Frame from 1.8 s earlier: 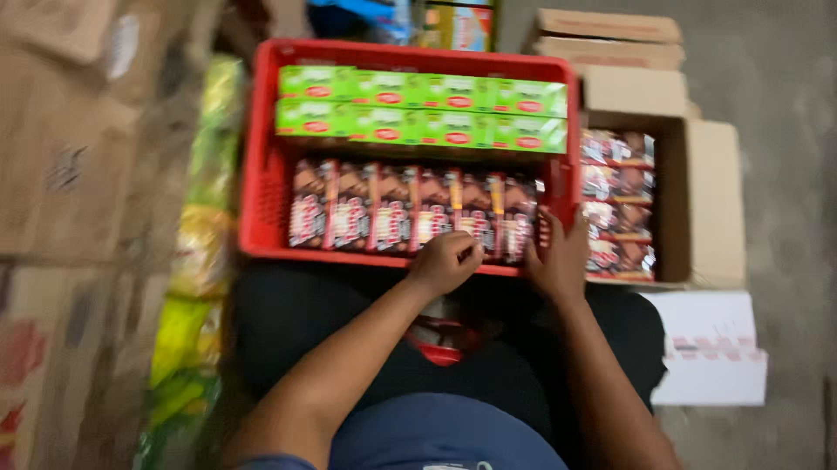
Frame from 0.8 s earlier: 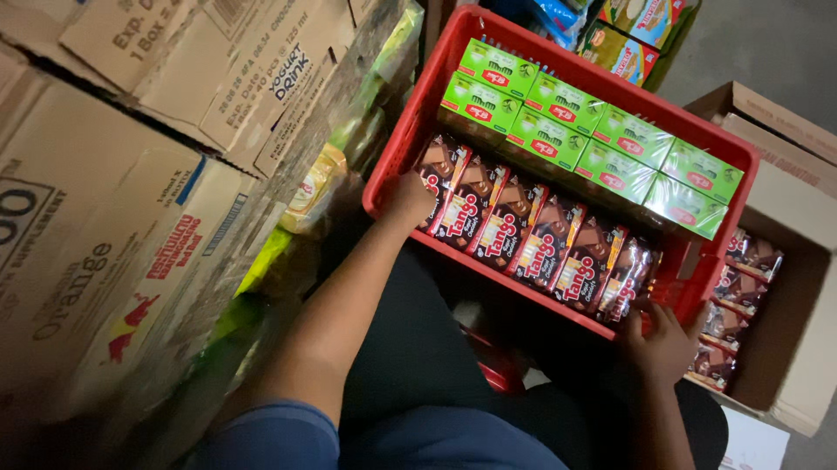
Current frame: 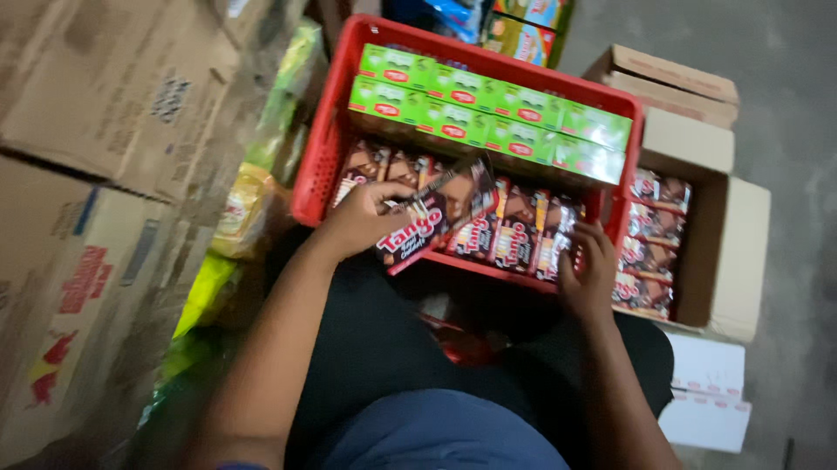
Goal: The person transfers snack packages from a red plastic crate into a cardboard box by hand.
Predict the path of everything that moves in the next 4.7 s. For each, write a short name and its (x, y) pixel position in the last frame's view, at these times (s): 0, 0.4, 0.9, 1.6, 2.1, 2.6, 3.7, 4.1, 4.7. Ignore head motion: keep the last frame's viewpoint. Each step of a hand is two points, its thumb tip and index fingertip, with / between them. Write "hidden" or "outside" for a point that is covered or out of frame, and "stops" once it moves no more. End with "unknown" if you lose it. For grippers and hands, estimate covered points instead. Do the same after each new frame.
Tango chocolate wafer pack: (438, 214) (540, 287) (708, 292) (635, 299) (656, 299) stops
left hand: (418, 223)/(418, 198) (534, 294)/(539, 275) (551, 281)/(532, 276) (544, 271)/(537, 272) (549, 270)/(539, 273) (548, 269)/(539, 271) (468, 237)/(478, 223) (405, 208)/(383, 196) (398, 199)/(395, 181)
right hand: (564, 252)/(567, 235) (549, 310)/(553, 268) (715, 308)/(732, 297) (643, 289)/(636, 277) (614, 299)/(622, 271) (616, 290)/(642, 272) (557, 286)/(563, 271) (554, 285)/(551, 273) (553, 286)/(549, 279)

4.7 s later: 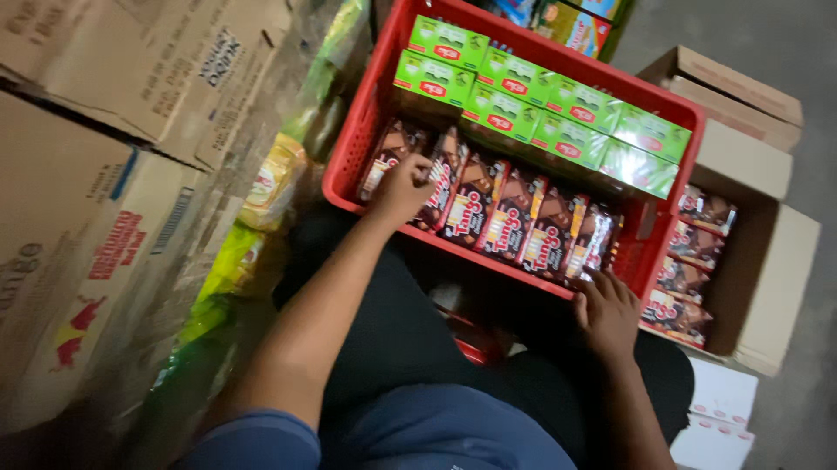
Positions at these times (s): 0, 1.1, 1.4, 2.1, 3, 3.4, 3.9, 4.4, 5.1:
Tango chocolate wafer pack: (439, 179) (694, 329) (748, 304) (677, 277) (690, 276) stops
left hand: (430, 186)/(429, 166) (576, 302)/(587, 289) (575, 296)/(566, 288) (573, 293)/(571, 288) (573, 292)/(570, 286) (577, 293)/(571, 283) (531, 260)/(532, 254) (434, 188)/(423, 182) (484, 220)/(458, 195)
right hand: (579, 295)/(573, 286) (725, 362)/(746, 326) (756, 330)/(777, 311) (689, 272)/(684, 260) (649, 272)/(679, 257) (676, 293)/(685, 278) (574, 296)/(577, 279) stops

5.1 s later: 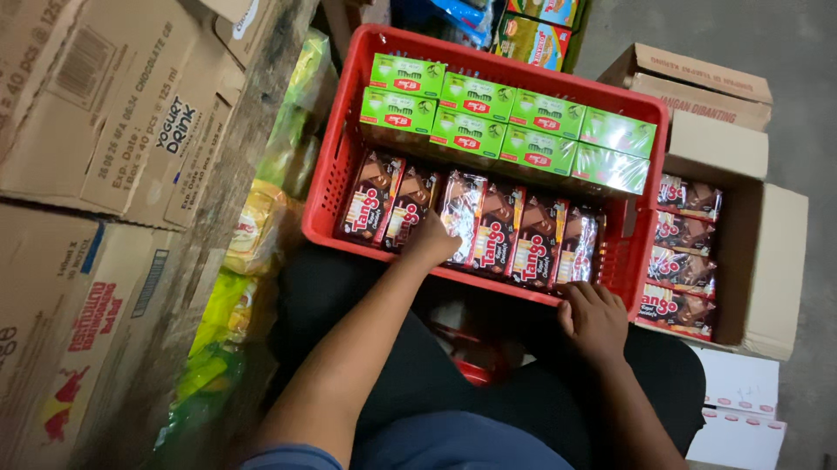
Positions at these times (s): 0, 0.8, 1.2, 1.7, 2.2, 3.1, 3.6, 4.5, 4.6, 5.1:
Tango chocolate wafer pack: (460, 217) (534, 264) (590, 294) (747, 273) (689, 230) (696, 227) stops
left hand: (461, 243)/(434, 221) (513, 266)/(516, 243) (597, 300)/(599, 252) (553, 272)/(555, 274) (551, 267)/(547, 274) (546, 267)/(543, 269) (545, 266)/(542, 268) (531, 254)/(514, 242) (516, 254)/(493, 237) (511, 251)/(478, 235)
right hand: (562, 303)/(557, 292) (574, 294)/(586, 269) (621, 323)/(616, 290) (762, 283)/(775, 278) (706, 224)/(693, 216) (660, 239)/(680, 215) (661, 239)/(682, 218) (607, 286)/(620, 261) (606, 287)/(617, 265) (610, 290)/(613, 268)

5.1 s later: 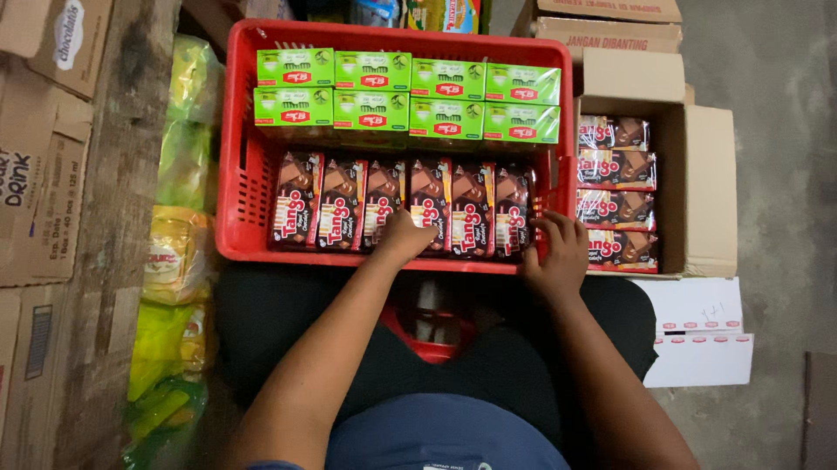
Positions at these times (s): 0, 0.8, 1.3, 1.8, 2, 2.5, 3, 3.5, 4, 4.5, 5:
Tango chocolate wafer pack: (429, 204) (469, 206) (495, 261) (636, 248) (627, 228) (623, 134) stops
left hand: (438, 229)/(409, 219) (434, 227)/(440, 214) (496, 272)/(501, 230) (496, 276)/(488, 258) (499, 276)/(485, 260) (488, 270)/(483, 256) (488, 271)/(485, 252) (487, 273)/(479, 258) (484, 272)/(476, 258) (481, 273)/(471, 261) (483, 270)/(479, 254)
right hand: (536, 250)/(535, 227) (529, 245)/(532, 223) (522, 273)/(511, 246) (620, 275)/(657, 242) (636, 237)/(650, 221) (633, 129)/(632, 112) (622, 125)/(620, 112) (593, 143)/(605, 116) (607, 142)/(644, 125) (610, 143)/(649, 139) (598, 162)/(632, 143)

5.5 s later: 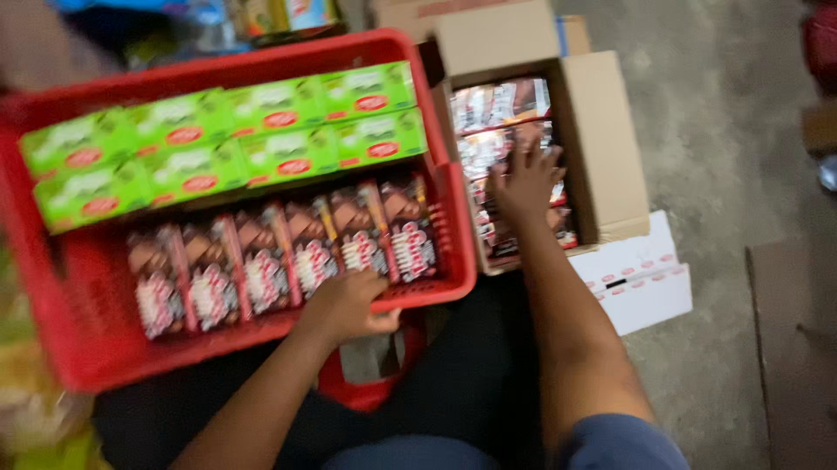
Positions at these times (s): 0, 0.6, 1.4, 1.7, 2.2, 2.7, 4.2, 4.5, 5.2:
Tango chocolate wafer pack: (361, 235) (361, 235) (368, 235) (351, 234) (296, 306) (340, 359) (527, 241) (538, 236) (538, 236)
left hand: (396, 318)/(382, 296) (356, 258)/(362, 254) (380, 257)/(353, 245) (348, 253)/(333, 233) (264, 324)/(261, 295) (341, 370)/(344, 339) (381, 292)/(378, 298) stops
right hand: (497, 169)/(517, 136) (436, 254)/(436, 224) (437, 257)/(432, 233) (435, 254)/(432, 233) (388, 289)/(372, 262) (376, 357)/(363, 317) (526, 233)/(521, 208) (499, 244)/(536, 205) (493, 242)/(535, 205)

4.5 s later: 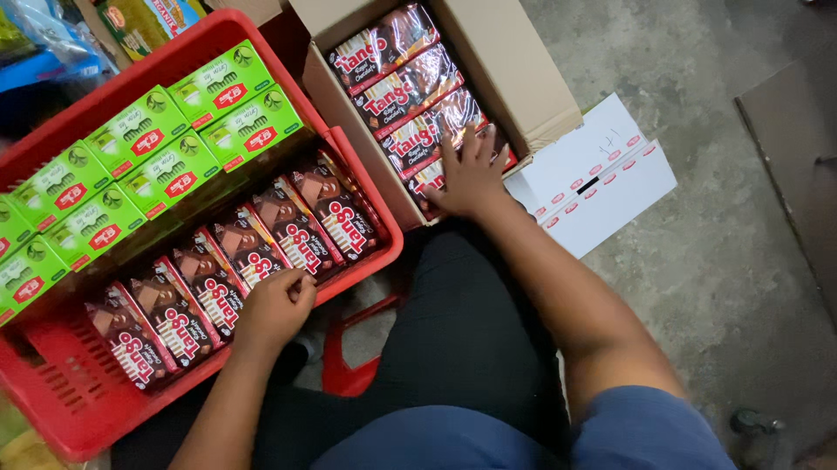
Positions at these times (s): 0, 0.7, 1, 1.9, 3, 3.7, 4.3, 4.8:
Tango chocolate wafer pack: (336, 206) (336, 206) (336, 206) (336, 206) (305, 194) (244, 385) (461, 148) (423, 131)
left hand: (310, 280)/(311, 287) (307, 281)/(309, 289) (305, 279)/(307, 286) (275, 264)/(279, 254) (316, 223)/(301, 215) (234, 389)/(236, 350) (302, 302)/(299, 299) (294, 289)/(292, 298)
right hand: (420, 193)/(447, 139) (410, 193)/(443, 140) (415, 191)/(436, 149) (351, 246)/(347, 241) (341, 248)/(351, 242) (283, 368)/(235, 338) (496, 152)/(487, 122) (430, 111)/(418, 109)

